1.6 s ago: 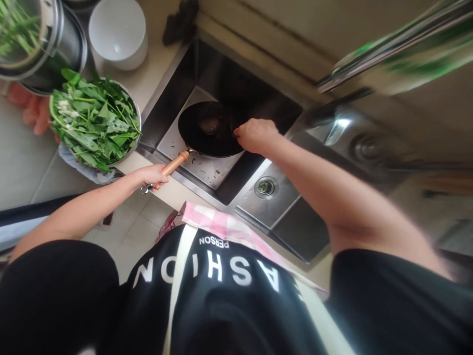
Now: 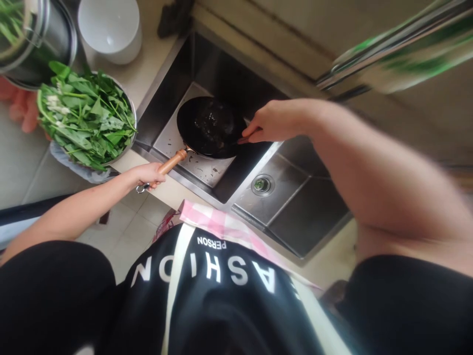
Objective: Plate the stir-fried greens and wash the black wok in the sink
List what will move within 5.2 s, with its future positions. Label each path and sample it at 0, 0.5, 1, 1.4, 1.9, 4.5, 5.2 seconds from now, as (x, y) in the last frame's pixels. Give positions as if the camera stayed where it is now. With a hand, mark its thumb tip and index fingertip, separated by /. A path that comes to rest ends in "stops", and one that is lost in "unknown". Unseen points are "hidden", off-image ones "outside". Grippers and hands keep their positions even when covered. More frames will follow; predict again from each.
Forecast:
black wok with wooden handle: (211, 127) (213, 127) (217, 127) (215, 129) (185, 99) hidden hidden
metal spatula with wooden handle: (234, 142) (236, 138) (247, 128) (265, 134) (271, 141) (222, 155) (224, 143)
left hand: (167, 185)/(170, 174) (171, 186)/(172, 176) (200, 183)/(189, 179) (192, 206)/(184, 200) (173, 197)/(169, 191) unknown
right hand: (250, 138)/(243, 141) (243, 144)/(239, 143) (273, 158)/(271, 150) (293, 184)/(293, 167) (293, 197)/(292, 176) (239, 172)/(239, 157) (240, 162)/(238, 154)

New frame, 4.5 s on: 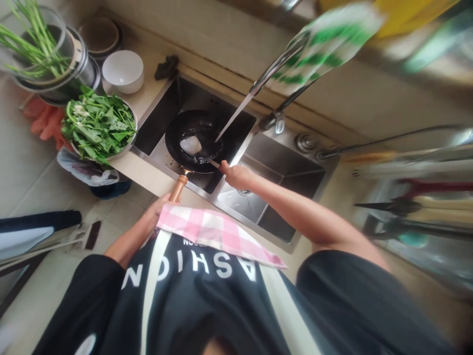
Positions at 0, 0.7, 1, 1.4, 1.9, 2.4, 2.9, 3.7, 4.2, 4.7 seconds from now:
black wok with wooden handle: hidden hidden (193, 151) (194, 153) (194, 152) (187, 130) (174, 113) (195, 126) (189, 134) (189, 125)
metal spatula with wooden handle: (208, 160) (209, 150) (202, 164) (214, 149) (223, 153) (227, 162) (213, 147) (203, 151) (200, 157) (197, 152)
right hand: (224, 172)/(223, 162) (223, 163)/(222, 160) (215, 170)/(215, 171) (228, 160)/(227, 158) (237, 159)/(236, 162) (245, 176)/(240, 173) (232, 168)/(227, 160) (253, 132)/(248, 140) (251, 125)/(240, 134) (201, 171)/(198, 166)

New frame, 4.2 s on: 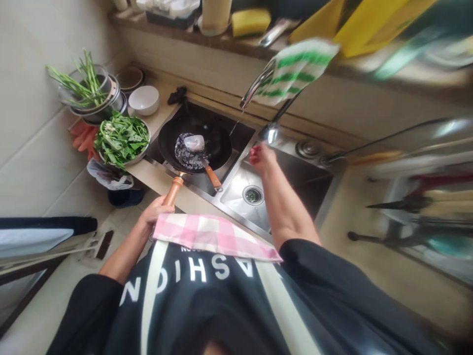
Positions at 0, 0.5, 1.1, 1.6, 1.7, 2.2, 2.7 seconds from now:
black wok with wooden handle: (194, 143) (195, 137) (199, 138) (201, 145) (201, 147) (202, 147) (199, 156)
metal spatula with wooden handle: (204, 163) (204, 161) (208, 153) (233, 156) (242, 159) (232, 156) (232, 150)
left hand: (177, 210)/(173, 205) (164, 199)/(164, 189) (157, 188)/(159, 178) (170, 207)/(168, 201) (168, 210)/(167, 203) (167, 214)/(169, 205) (164, 215)/(164, 206)
right hand: (252, 137)/(243, 147) (207, 179)/(205, 175) (217, 173)/(215, 162) (256, 163)/(256, 157) (260, 157)/(266, 155) (244, 149)/(245, 149) (256, 173)/(251, 163)

